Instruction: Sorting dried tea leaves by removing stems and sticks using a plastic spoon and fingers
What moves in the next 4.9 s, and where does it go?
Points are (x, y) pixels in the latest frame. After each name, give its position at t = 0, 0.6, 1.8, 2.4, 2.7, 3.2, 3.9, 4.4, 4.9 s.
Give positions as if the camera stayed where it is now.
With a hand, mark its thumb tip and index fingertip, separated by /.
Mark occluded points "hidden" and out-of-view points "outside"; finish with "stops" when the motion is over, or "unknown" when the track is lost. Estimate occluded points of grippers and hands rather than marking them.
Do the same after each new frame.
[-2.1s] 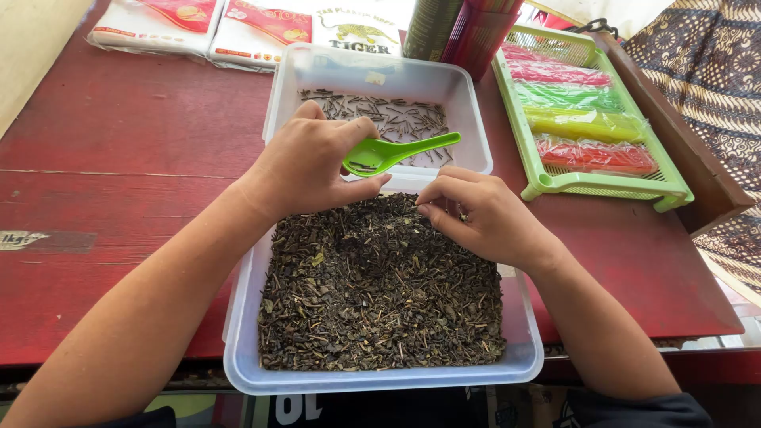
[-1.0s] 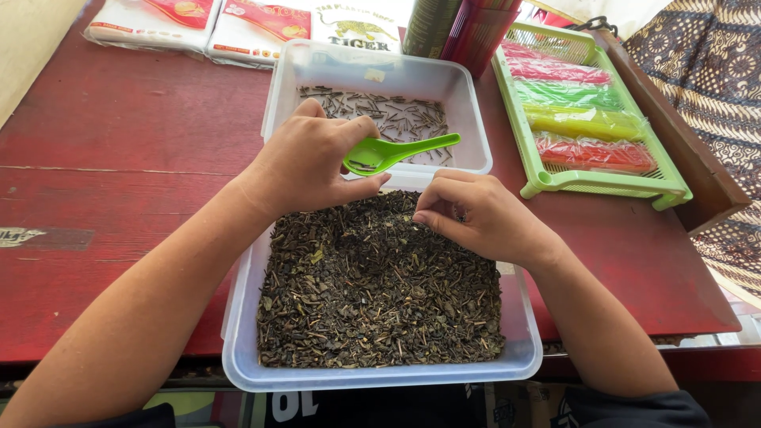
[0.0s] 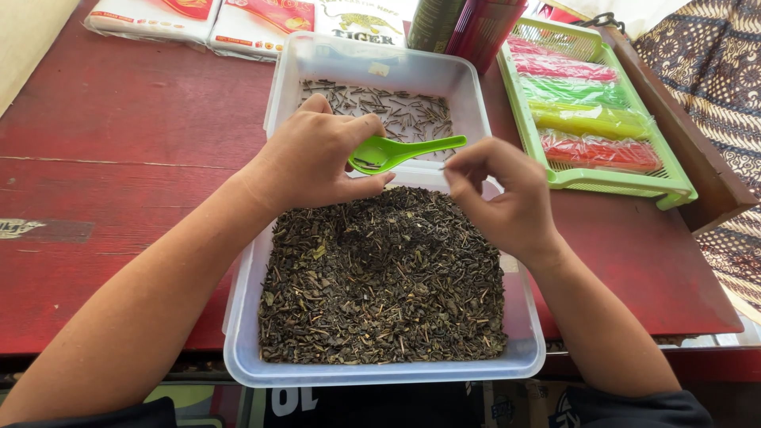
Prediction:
green plastic spoon: (398, 151) (401, 159) (400, 159) (400, 158) (403, 158) (407, 162) stops
left hand: (387, 177)/(377, 141) (384, 185)/(380, 144) (385, 184)/(382, 144) (393, 186)/(385, 147) (400, 188)/(399, 146) (391, 187)/(401, 142) (391, 174)/(403, 95) (390, 187)/(400, 122) (390, 192)/(393, 144)
right hand: (444, 172)/(446, 163) (464, 147)/(467, 144) (463, 152)/(466, 147) (453, 159)/(458, 147) (460, 151)/(464, 144) (455, 162)/(458, 160) (451, 183)/(458, 175) (454, 181)/(460, 176) (454, 166)/(463, 163)

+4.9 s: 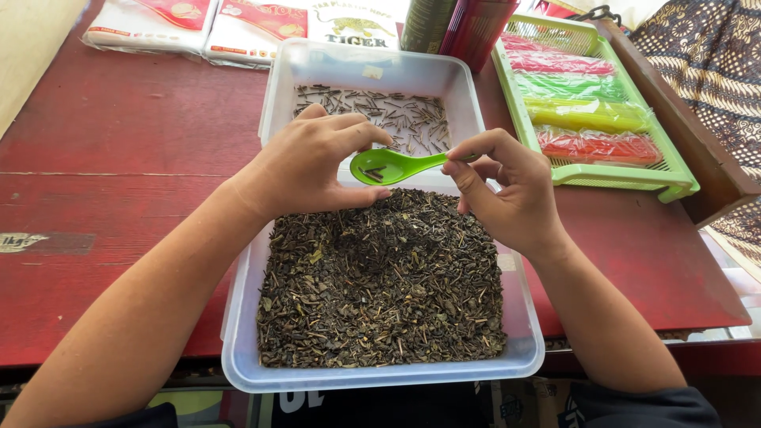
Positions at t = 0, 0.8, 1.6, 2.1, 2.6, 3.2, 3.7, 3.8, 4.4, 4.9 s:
green plastic spoon: (404, 165) (405, 162) (385, 112) (386, 106) (399, 128) (398, 129) (393, 115) (390, 110) (388, 112) (392, 117)
left hand: (386, 195)/(387, 147) (386, 192)/(383, 149) (371, 145)/(354, 109) (374, 139)/(356, 103) (380, 158)/(372, 123) (378, 157)/(371, 122) (372, 143)/(363, 109) stops
right hand: (448, 167)/(456, 164) (459, 154)/(461, 147) (377, 219)/(369, 208) (364, 224)/(366, 216) (441, 135)/(431, 135) (437, 107)/(434, 101) (380, 231)/(371, 222) (379, 238)/(347, 228) (374, 241)/(342, 227) (371, 232)/(335, 221)

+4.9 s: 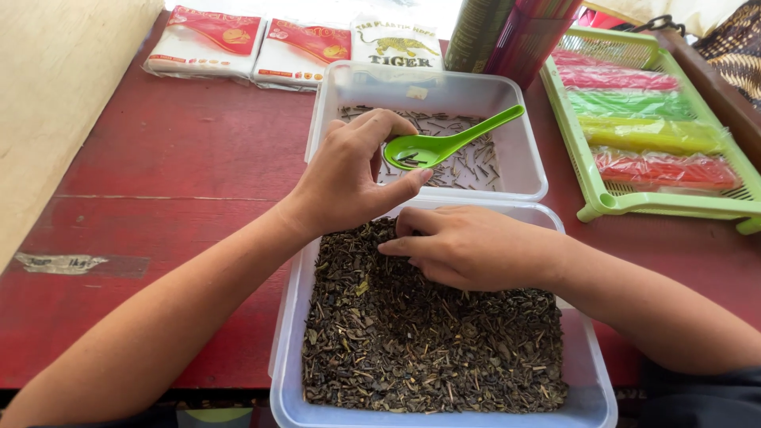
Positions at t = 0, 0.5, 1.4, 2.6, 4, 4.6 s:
green plastic spoon: (445, 146) (446, 147) (445, 147) (443, 163) stops
left hand: (425, 173)/(414, 140) (426, 174)/(415, 142) (423, 176)/(412, 142) (424, 190)/(417, 153) stops
right hand: (417, 264)/(380, 251) (423, 276)/(414, 268) (410, 244)/(411, 237) (493, 148)/(493, 148) (451, 316)/(452, 305) (451, 307)/(460, 302)

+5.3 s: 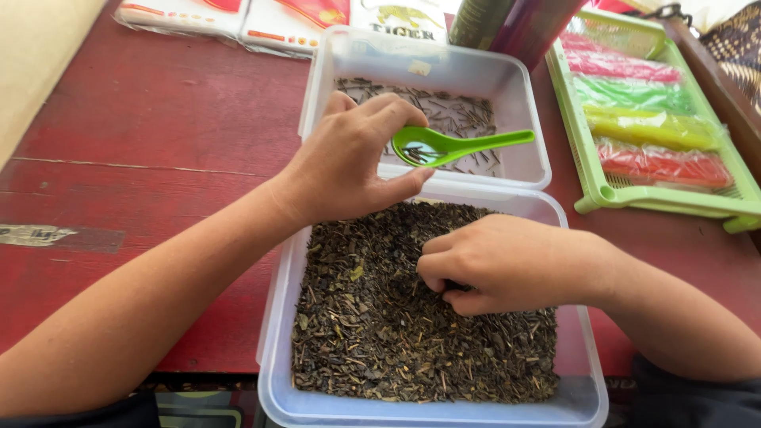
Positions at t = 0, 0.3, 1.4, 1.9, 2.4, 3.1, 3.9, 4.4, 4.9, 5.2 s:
green plastic spoon: (453, 146) (450, 138) (450, 150) (444, 156) (453, 136) (453, 132) (450, 131) (448, 136) stops
left hand: (428, 173)/(424, 131) (422, 166)/(418, 118) (434, 179)/(428, 132) (433, 182)/(432, 135) (433, 164)/(421, 119) (426, 161)/(422, 114) (423, 163)/(418, 119) (425, 168)/(419, 126) stops
right hand: (451, 301)/(450, 291) (445, 304)/(452, 294) (486, 186)/(489, 187) (457, 162)/(451, 163) (450, 221)/(463, 216) (454, 228)/(460, 216) (509, 206)/(495, 213) (509, 215)/(501, 218) (517, 199)/(510, 199) (521, 187)/(512, 190)

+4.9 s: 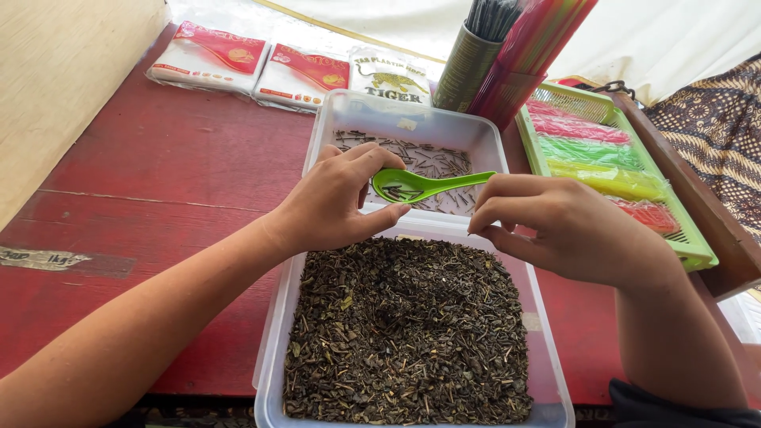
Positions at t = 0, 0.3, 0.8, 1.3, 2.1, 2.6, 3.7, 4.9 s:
right hand: (480, 237)/(475, 238) (482, 228)/(476, 230) (473, 182)/(475, 183) (471, 182)/(469, 183) (436, 232)/(438, 218) (418, 324)/(423, 317) (401, 320)/(414, 316) (397, 335)/(416, 326)

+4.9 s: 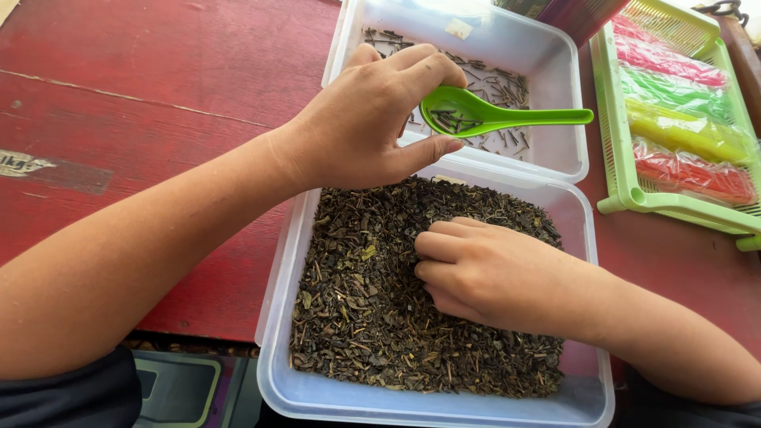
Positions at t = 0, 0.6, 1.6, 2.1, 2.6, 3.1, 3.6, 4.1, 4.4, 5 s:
left hand: (455, 144)/(460, 91) (457, 145)/(459, 93) (455, 156)/(462, 105) (458, 157)/(465, 109) (456, 159)/(464, 106) stops
right hand: (422, 295)/(447, 288) (428, 283)/(447, 281) (593, 125)/(590, 116) (591, 124)/(576, 116) (580, 129)/(567, 119) (594, 121)/(586, 115) (459, 279)/(464, 260) (427, 293)/(415, 287) (429, 293)/(438, 283) (424, 293)/(432, 284)

